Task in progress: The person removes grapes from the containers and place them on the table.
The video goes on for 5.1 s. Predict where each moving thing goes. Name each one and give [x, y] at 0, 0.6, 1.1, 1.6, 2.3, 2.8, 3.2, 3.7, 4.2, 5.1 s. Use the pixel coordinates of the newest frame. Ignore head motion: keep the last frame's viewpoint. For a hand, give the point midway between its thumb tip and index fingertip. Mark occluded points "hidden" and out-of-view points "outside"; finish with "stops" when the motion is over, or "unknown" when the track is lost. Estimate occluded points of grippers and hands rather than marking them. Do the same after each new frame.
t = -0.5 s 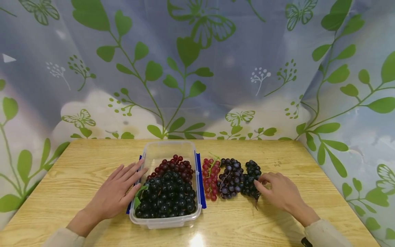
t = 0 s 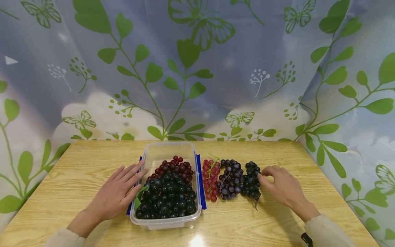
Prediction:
dark red grape bunch: [174, 168] [174, 168] [174, 168] [174, 168] [174, 168] [174, 168] [174, 168] [174, 168] [162, 168] [162, 168]
right hand: [256, 172] [250, 162] [238, 161] [227, 155] [202, 148] [186, 148] [171, 155] [163, 162] [164, 167] [167, 165]

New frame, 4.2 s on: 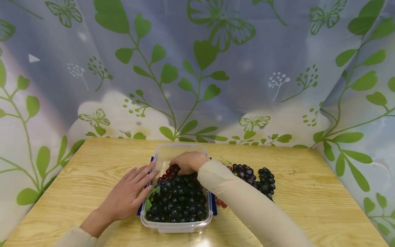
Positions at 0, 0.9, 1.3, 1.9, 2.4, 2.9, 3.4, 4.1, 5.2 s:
dark red grape bunch: [175, 171] [174, 170] [176, 167] [187, 157] [192, 146] [221, 140] [274, 146] [303, 180] [283, 184]
right hand: [175, 168] [178, 167] [178, 164] [184, 148] [193, 136] [219, 128] [268, 132] [296, 165] [274, 169]

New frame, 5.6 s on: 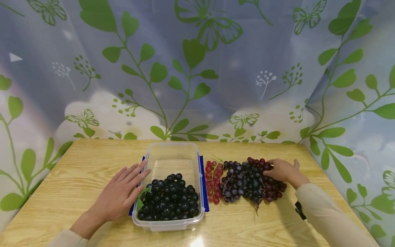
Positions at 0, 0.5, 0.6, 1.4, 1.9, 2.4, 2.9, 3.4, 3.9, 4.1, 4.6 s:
right hand: [262, 165] [263, 166] [263, 166] [265, 157] [250, 158] [228, 161] [199, 167] [176, 181] [169, 187] stops

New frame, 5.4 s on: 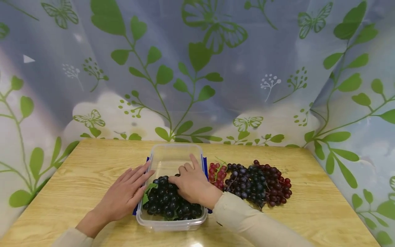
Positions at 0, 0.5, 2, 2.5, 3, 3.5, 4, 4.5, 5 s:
large black grape bunch with green leaves: [173, 199] [174, 195] [202, 144] [250, 139] [303, 152] [314, 179] [303, 179] [297, 176] [295, 175]
right hand: [174, 182] [178, 176] [213, 128] [261, 125] [313, 137] [323, 161] [308, 159] [303, 157] [296, 159]

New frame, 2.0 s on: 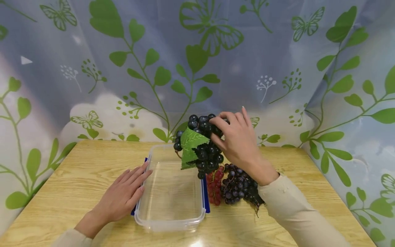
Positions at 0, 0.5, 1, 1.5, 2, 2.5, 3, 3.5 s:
large black grape bunch with green leaves: [200, 144] [247, 139] [298, 152] [309, 178] [298, 178] [293, 176] stops
right hand: [211, 128] [257, 125] [307, 137] [317, 160] [303, 158] [298, 157] [292, 158] [291, 159]

